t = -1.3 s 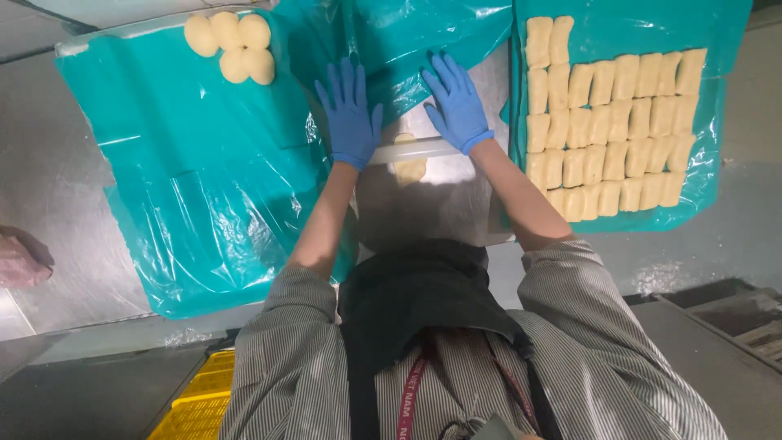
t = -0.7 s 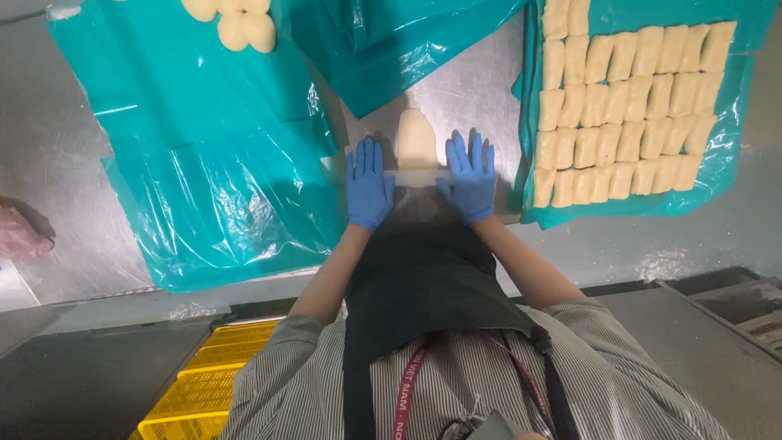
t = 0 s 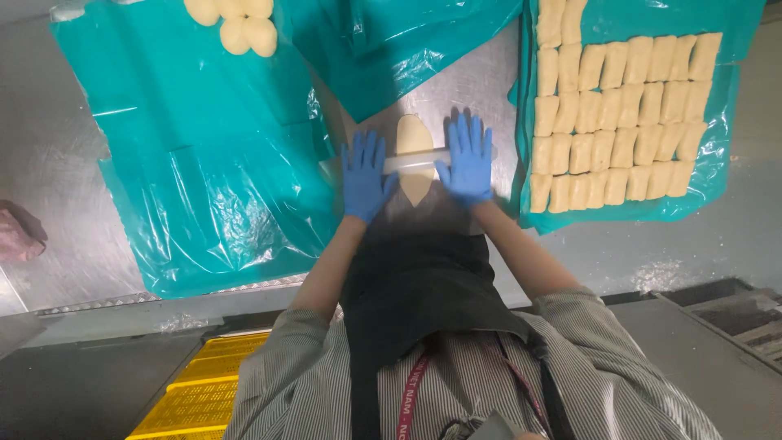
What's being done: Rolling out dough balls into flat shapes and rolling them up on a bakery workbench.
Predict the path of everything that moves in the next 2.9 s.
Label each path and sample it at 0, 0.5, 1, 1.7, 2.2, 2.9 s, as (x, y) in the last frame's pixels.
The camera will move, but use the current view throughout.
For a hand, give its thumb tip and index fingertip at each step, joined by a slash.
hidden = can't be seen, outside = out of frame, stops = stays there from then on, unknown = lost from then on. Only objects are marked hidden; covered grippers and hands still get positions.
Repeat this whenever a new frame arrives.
white rolling pin: (413, 160) (414, 121) (420, 147) (447, 148) (502, 114) (358, 95)
flat oval piece of dough: (415, 159) (420, 165) (416, 159) (412, 145) (414, 159) (320, 128)
left hand: (396, 171)/(380, 137) (396, 78)/(368, 31) (392, 101)/(367, 60) (386, 162)/(389, 148) (415, 118)/(406, 88) (514, 125)/(511, 123)
right hand: (435, 160)/(452, 120) (437, 133)/(416, 108) (440, 104)/(448, 64) (457, 186)/(472, 159) (483, 158)/(491, 139) (504, 145)/(506, 136)

